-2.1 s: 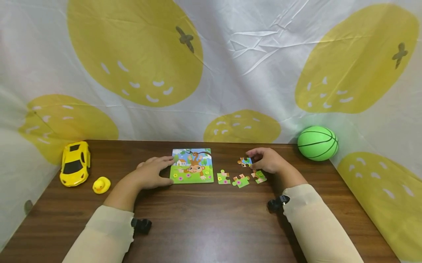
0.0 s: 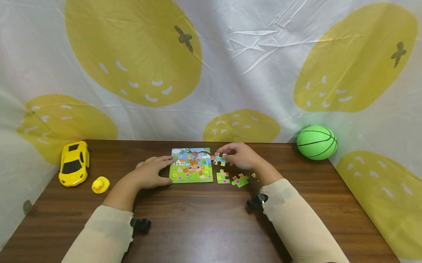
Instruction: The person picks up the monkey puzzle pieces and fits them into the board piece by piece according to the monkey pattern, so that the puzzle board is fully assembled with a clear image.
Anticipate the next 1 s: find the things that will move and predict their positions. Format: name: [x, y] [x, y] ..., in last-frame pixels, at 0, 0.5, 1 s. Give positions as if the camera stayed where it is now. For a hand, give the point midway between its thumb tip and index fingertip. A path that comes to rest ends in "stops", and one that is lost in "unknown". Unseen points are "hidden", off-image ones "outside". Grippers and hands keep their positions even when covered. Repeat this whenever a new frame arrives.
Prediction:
blue and green puzzle piece with tree: [219, 159] [207, 160] [203, 160]
right hand: [222, 154] [210, 155] [206, 157]

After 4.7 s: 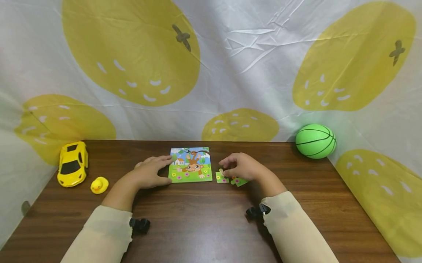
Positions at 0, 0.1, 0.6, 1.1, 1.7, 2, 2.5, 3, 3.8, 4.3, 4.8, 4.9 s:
green corner puzzle piece with yellow and pink flowers: [222, 177] [222, 177] [222, 176] [222, 177] [206, 176] [193, 174] [178, 175] stops
right hand: [223, 168] [223, 170] [224, 175] [225, 176] [210, 174] [198, 172] [187, 171] [184, 171] [183, 172] [184, 171] [198, 164] [205, 164]

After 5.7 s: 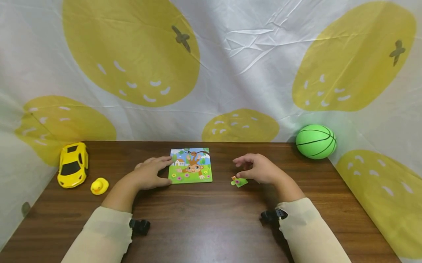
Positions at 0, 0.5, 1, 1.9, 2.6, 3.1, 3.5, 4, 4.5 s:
green edge puzzle piece with pink flower and monkey chin: [239, 181] [238, 180] [237, 180] [234, 179] [215, 173] [190, 171] [187, 173] stops
right hand: [236, 167] [237, 172] [238, 175] [236, 178] [218, 167] [199, 164] [194, 166] [193, 169] [192, 169]

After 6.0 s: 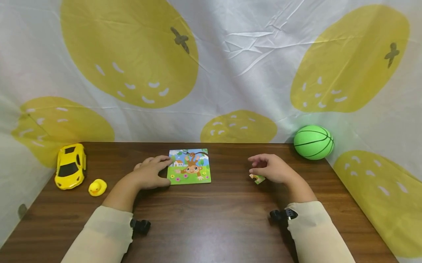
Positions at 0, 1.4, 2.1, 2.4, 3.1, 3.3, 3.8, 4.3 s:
green corner puzzle piece with monkey hand: [258, 178] [252, 174] [217, 170] [209, 168] [202, 172] [202, 172] [203, 175] [204, 176]

